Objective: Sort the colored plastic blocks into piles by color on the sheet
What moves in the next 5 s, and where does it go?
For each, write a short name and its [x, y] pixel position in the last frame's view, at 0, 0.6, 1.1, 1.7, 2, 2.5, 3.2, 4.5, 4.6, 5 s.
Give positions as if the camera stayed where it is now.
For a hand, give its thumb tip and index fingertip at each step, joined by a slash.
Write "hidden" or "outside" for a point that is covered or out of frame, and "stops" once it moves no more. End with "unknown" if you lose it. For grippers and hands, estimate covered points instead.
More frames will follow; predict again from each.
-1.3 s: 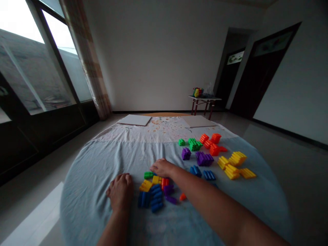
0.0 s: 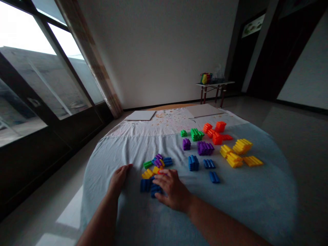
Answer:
blue plastic block: [155, 187] [156, 185] [155, 186] [171, 183] [178, 187] [205, 164] [208, 162] stops
blue plastic block: [146, 185] [146, 185] [146, 185] [146, 185] [146, 185] [146, 185] [146, 185] [150, 191] [151, 189] [186, 180]
left hand: [127, 165]/[132, 166] [134, 162]/[137, 162] [137, 164]/[138, 165] stops
right hand: [155, 196]/[152, 182] [162, 195]/[155, 189] [158, 189]/[152, 179] [173, 182]/[171, 175] [184, 185]/[178, 176] [208, 173]/[203, 159] [207, 161]/[204, 151] [147, 199]/[151, 186] [149, 198]/[153, 185] [184, 184]/[185, 178]

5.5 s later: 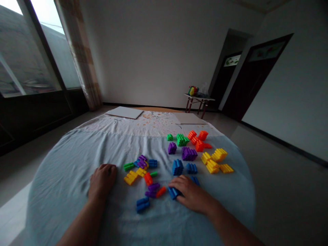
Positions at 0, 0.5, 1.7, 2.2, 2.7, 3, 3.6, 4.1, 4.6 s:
blue plastic block: [174, 191] [181, 159] [178, 161] stops
blue plastic block: [153, 163] [153, 163] [153, 163] [149, 164] [150, 164] [158, 157] [192, 165] stops
right hand: [180, 197]/[167, 187] [182, 164]/[177, 153] [148, 183]/[141, 178] [149, 169]/[145, 164] [152, 169]/[151, 163] [160, 163]/[152, 151] [198, 171]/[187, 161] [168, 169]/[160, 162] [130, 173]/[132, 161]

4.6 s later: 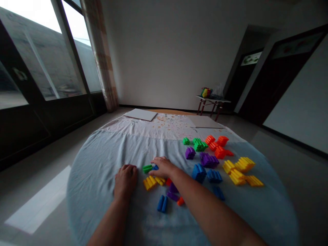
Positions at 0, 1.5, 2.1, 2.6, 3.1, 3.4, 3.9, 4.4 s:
yellow plastic block: [150, 182] [252, 165] [249, 160] [248, 156] [245, 156] [245, 157] [248, 158] [250, 160]
right hand: [150, 175]/[150, 163] [258, 174]/[249, 161] unknown

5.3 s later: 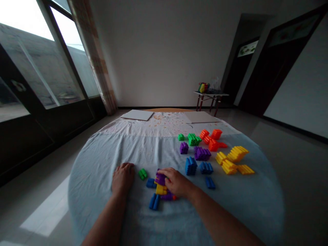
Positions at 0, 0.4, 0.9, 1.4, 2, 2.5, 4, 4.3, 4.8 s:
purple plastic block: [160, 180] [161, 181] hidden hidden [214, 165] [212, 156] [204, 151] stops
right hand: [167, 180]/[157, 173] [169, 178]/[161, 172] [163, 183]/[161, 172] [165, 179]/[162, 168] [217, 170]/[215, 160] [212, 159]/[213, 155] [174, 183]/[170, 179] [172, 186]/[167, 183] [158, 175]/[159, 169]

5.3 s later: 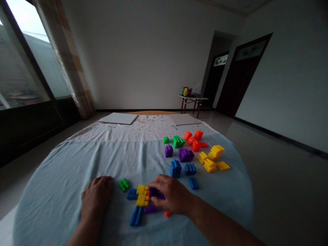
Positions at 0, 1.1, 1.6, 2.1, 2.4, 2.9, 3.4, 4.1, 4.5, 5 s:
purple plastic block: [155, 193] [191, 167] [193, 150] [191, 150] [189, 152] [189, 152] [189, 152] hidden hidden hidden
small purple plastic block: [160, 199] [160, 199] [160, 199] [160, 199] [160, 199] [160, 199] [161, 201] [186, 142] [180, 142] [180, 146]
right hand: [152, 200]/[147, 187] [197, 173]/[188, 160] [195, 155]/[188, 146] [192, 155]/[187, 147] [195, 151]/[189, 144] [163, 202]/[158, 194] [163, 210]/[155, 199] [188, 148]/[182, 139] [178, 146]/[176, 143] [179, 147]/[175, 145]

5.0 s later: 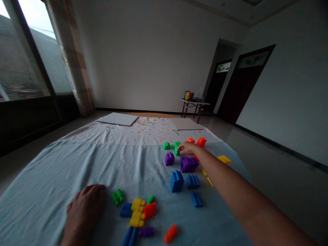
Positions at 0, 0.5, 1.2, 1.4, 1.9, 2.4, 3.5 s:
small purple plastic block: [182, 154] [185, 157] [185, 158] [185, 157] [185, 158] [184, 158] [186, 161]
right hand: [182, 154]/[177, 152] [184, 156]/[180, 154] [179, 149]/[178, 147] [181, 150]/[182, 150] [181, 155]/[185, 150] [182, 157]/[184, 155] [152, 221]/[148, 210]

